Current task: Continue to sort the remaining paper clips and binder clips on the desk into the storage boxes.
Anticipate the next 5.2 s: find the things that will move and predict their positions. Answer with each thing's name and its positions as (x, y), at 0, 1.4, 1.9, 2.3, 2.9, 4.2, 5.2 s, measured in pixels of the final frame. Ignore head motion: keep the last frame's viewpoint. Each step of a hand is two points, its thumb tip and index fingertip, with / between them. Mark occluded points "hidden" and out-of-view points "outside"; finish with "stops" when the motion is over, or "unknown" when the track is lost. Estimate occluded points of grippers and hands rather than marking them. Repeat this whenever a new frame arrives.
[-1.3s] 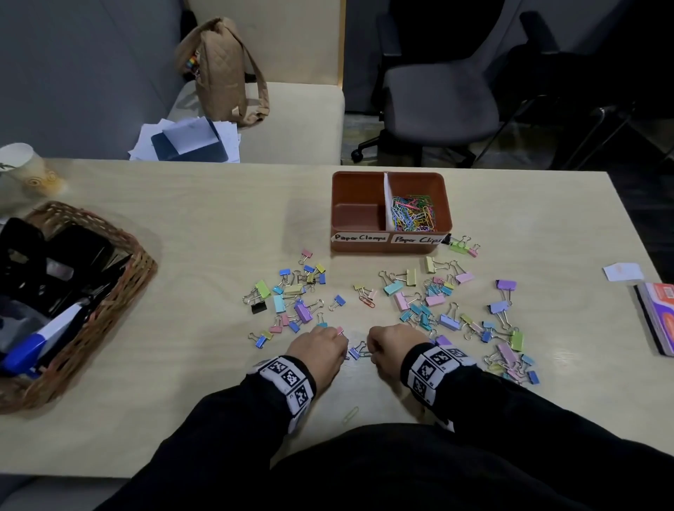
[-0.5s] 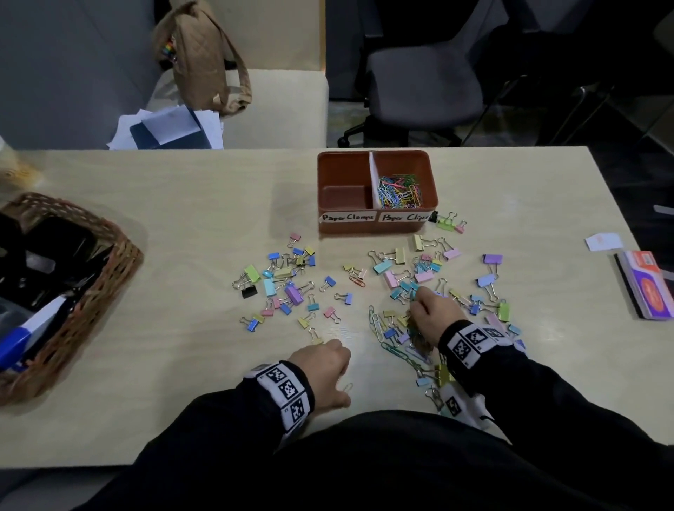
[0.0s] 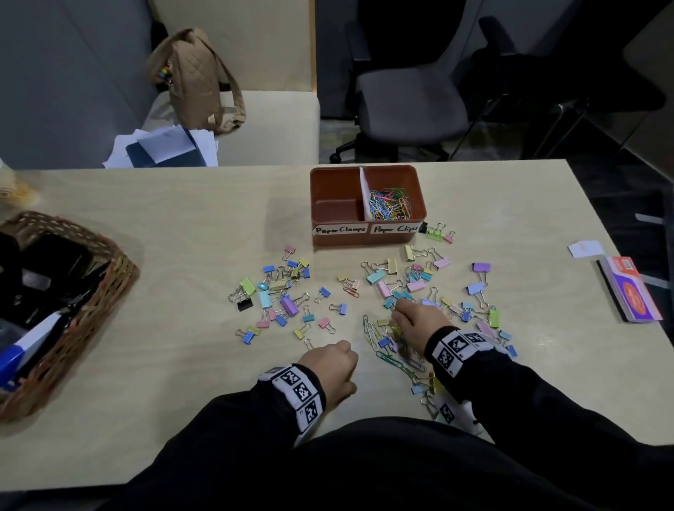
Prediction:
left hand: (355, 380)/(348, 367) (381, 259)/(381, 256) (372, 336)/(375, 324) (372, 333)/(369, 330) (354, 314)/(364, 318) (363, 330)/(358, 333) (378, 218)/(392, 211)
right hand: (397, 310)/(399, 318) (405, 196)/(394, 184) (393, 328)/(388, 333) (388, 358)/(387, 350) (421, 327)/(403, 322) (413, 346)/(430, 338) (423, 203)/(423, 208)

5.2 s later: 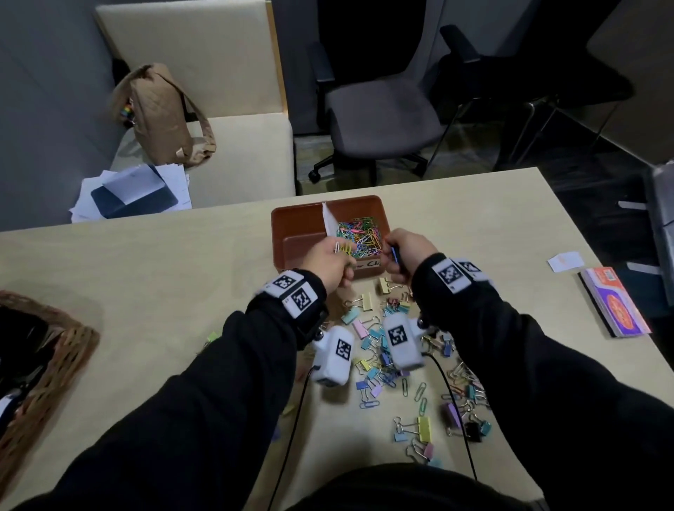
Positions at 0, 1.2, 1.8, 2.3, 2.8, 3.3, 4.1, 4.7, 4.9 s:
left hand: (343, 259)/(357, 251) (367, 367)/(374, 356) (349, 376)/(361, 360) (342, 363)/(346, 348) (358, 381)/(365, 378) (377, 376)/(374, 364) (398, 382)/(409, 366) (406, 367)/(409, 361) (408, 385)/(410, 352)
right hand: (387, 240)/(387, 248) (400, 364)/(388, 358) (414, 351)/(406, 333) (395, 369)/(391, 353) (393, 376)/(387, 375) (385, 381)/(381, 366) (459, 358)/(441, 360) (466, 361)/(481, 358) (478, 361)/(463, 347)

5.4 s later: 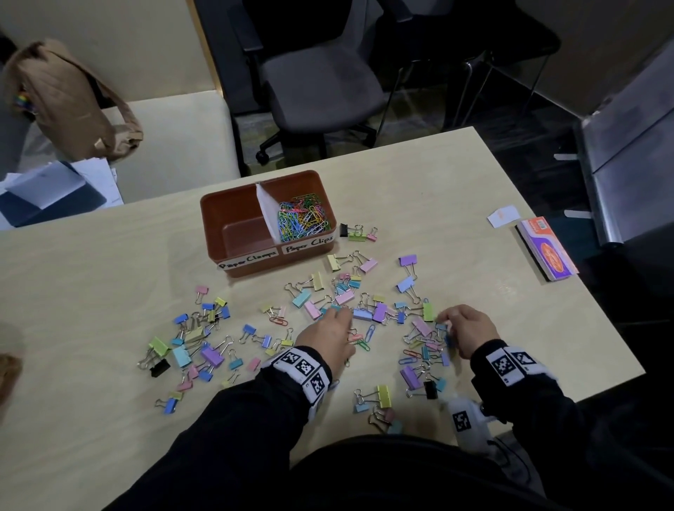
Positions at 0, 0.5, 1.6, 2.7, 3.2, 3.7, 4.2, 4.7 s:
left hand: (352, 343)/(348, 325) (363, 359)/(366, 332) (337, 346)/(341, 342) (291, 298)/(295, 295) (328, 346)/(330, 343) (301, 324)/(308, 315) (279, 314)/(285, 311) (286, 263)/(295, 255)
right hand: (454, 314)/(440, 325) (401, 335)/(388, 331) (390, 353)/(381, 329) (336, 228)/(328, 223) (313, 207)/(300, 195) (378, 284)/(366, 284) (359, 348)/(353, 344) (356, 339)/(352, 341)

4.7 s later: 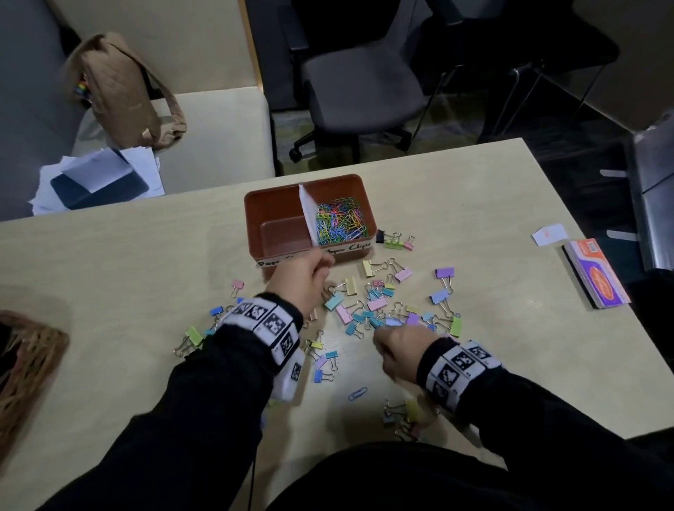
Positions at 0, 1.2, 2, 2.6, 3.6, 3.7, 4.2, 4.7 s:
large yellow binder clip: (412, 411) (412, 411) (412, 409) (399, 379) (350, 375) (338, 372) hidden hidden
large pink binder clip: hidden (446, 343) (446, 343) (446, 343) (446, 343) (446, 343) (446, 343) (425, 349)
left hand: (325, 267)/(333, 259) (399, 336)/(411, 323) (413, 410)/(411, 366) (373, 366)/(378, 358) (350, 371)/(351, 365) (335, 366)/(341, 362) (407, 363)/(415, 355) (415, 343)/(414, 338)
right hand: (387, 349)/(383, 350) (468, 323)/(462, 324) (441, 362)/(428, 355) (492, 361)/(469, 355) (458, 384)/(454, 387) (464, 371)/(458, 371) (450, 364)/(449, 362) (449, 361)/(453, 356)

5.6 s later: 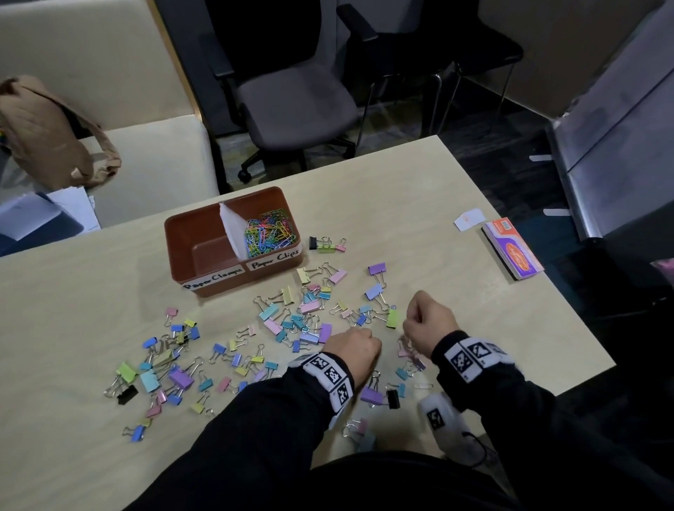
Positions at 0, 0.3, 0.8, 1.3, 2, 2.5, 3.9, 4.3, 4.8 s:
large green binder clip: (392, 318) (392, 318) (387, 320) (374, 335) (351, 328) (361, 347) (361, 346) (362, 344) (353, 342)
left hand: (369, 351)/(371, 346) (371, 351)/(366, 340) (335, 349)/(342, 347) (347, 342)/(362, 330) (338, 331)/(349, 316) (315, 327)/(333, 328) (350, 334)/(353, 342) (354, 345)/(350, 349) (352, 343)/(346, 348)
right hand: (413, 320)/(411, 318) (430, 310)/(414, 310) (396, 317)/(389, 305) (381, 335)/(378, 325) (355, 329)/(364, 326) (370, 310)/(369, 319) (370, 338)/(364, 341) (373, 335)/(366, 339) (362, 335)/(357, 340)

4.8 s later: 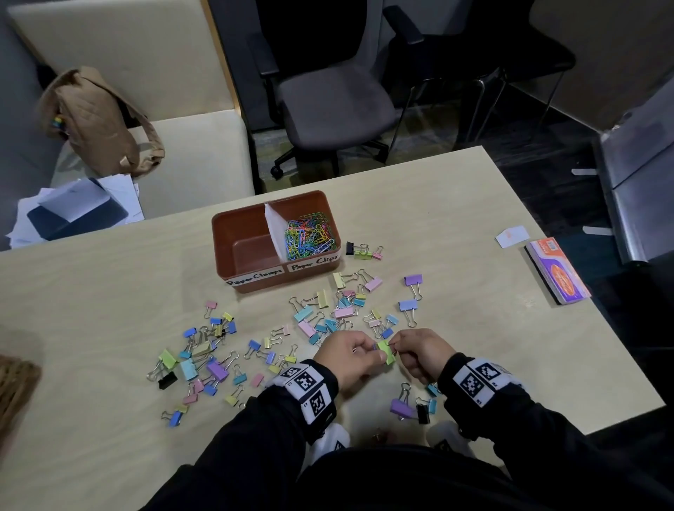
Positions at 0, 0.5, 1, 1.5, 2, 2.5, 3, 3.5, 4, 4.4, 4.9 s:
large green binder clip: (385, 352) (384, 362) (381, 339) (373, 341) stops
large purple binder clip: (403, 409) (403, 409) (403, 409) (403, 409) (403, 409) (403, 400) (382, 365) stops
left hand: (385, 353)/(380, 359) (362, 340)/(369, 352) (324, 351)/(334, 352) (317, 346)/(325, 314) (366, 369)/(364, 348) (407, 396)/(408, 387) (399, 438)/(403, 409) (381, 380)/(368, 371) (334, 350)/(324, 319) (306, 343)/(312, 331) (270, 360)/(291, 363)
right hand: (396, 346)/(391, 351) (396, 354)/(393, 357) (394, 337)/(395, 333) (377, 320)/(345, 294) (436, 356)/(441, 348) (456, 403)/(464, 402) (442, 375)/(447, 373) (468, 381)/(455, 353) (402, 319)/(387, 314) (380, 328)/(337, 292) (388, 311)/(368, 279)

